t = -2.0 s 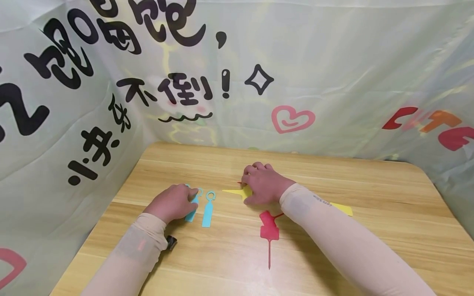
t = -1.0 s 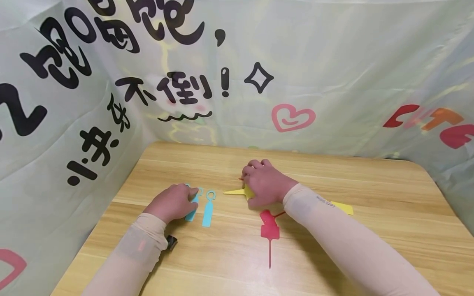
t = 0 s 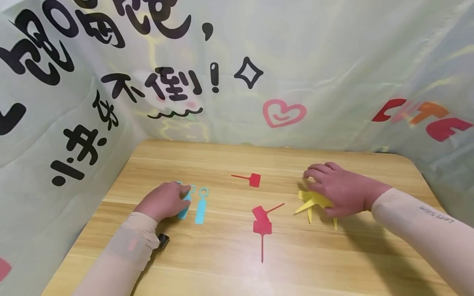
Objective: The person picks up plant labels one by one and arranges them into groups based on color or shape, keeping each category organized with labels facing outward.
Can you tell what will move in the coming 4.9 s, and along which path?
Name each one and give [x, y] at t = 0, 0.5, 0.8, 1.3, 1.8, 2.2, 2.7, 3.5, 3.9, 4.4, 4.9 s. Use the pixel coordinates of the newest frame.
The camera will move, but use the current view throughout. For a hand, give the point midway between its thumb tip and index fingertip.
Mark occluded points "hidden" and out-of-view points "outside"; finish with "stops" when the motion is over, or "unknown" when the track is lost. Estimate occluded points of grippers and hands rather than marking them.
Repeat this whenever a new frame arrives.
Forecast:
yellow T-shaped plant label: [314, 201] [351, 213] [358, 216] [362, 213] [362, 213] [362, 211] [359, 207] stops
right hand: [320, 199] [352, 212] [361, 212] [361, 209] [361, 209] [361, 207] [340, 198] [286, 211] [272, 214] [270, 213] [274, 212]

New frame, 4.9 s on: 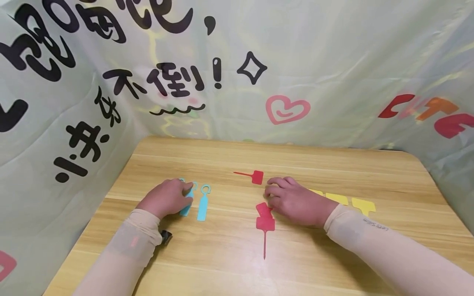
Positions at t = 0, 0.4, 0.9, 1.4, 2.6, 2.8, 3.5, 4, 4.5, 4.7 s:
red T-shaped plant label: [264, 210] [264, 211] [265, 211] [266, 211] [273, 179] [277, 170] [278, 167] stops
right hand: [277, 210] [281, 209] [286, 207] [292, 205] [301, 187] [301, 189] [294, 187] [291, 188] stops

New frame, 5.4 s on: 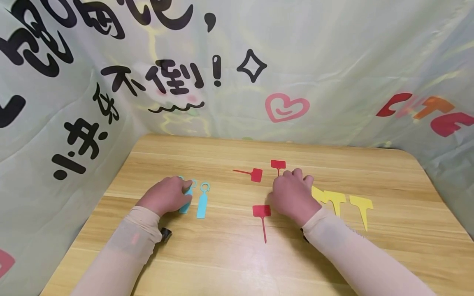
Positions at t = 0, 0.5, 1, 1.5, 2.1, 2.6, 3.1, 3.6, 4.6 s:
red T-shaped plant label: [261, 214] [259, 211] [260, 212] [264, 204] [290, 173] [294, 166] [292, 167] [291, 167] hidden
right hand: [282, 200] [272, 232] [274, 237] [282, 226] [305, 191] [307, 182] [305, 183] [305, 183] [291, 182]

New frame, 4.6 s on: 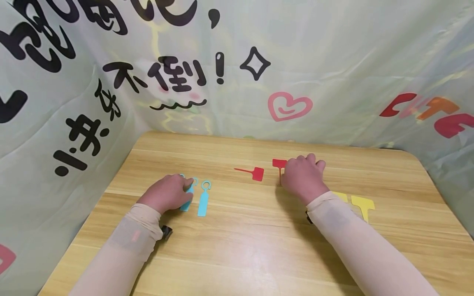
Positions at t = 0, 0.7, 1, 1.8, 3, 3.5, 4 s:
red T-shaped plant label: [256, 173] [256, 173] [238, 168] [247, 170] [312, 163] [310, 162] hidden
right hand: [293, 181] [255, 171] [253, 170] [258, 166] [320, 166] [321, 168] unknown

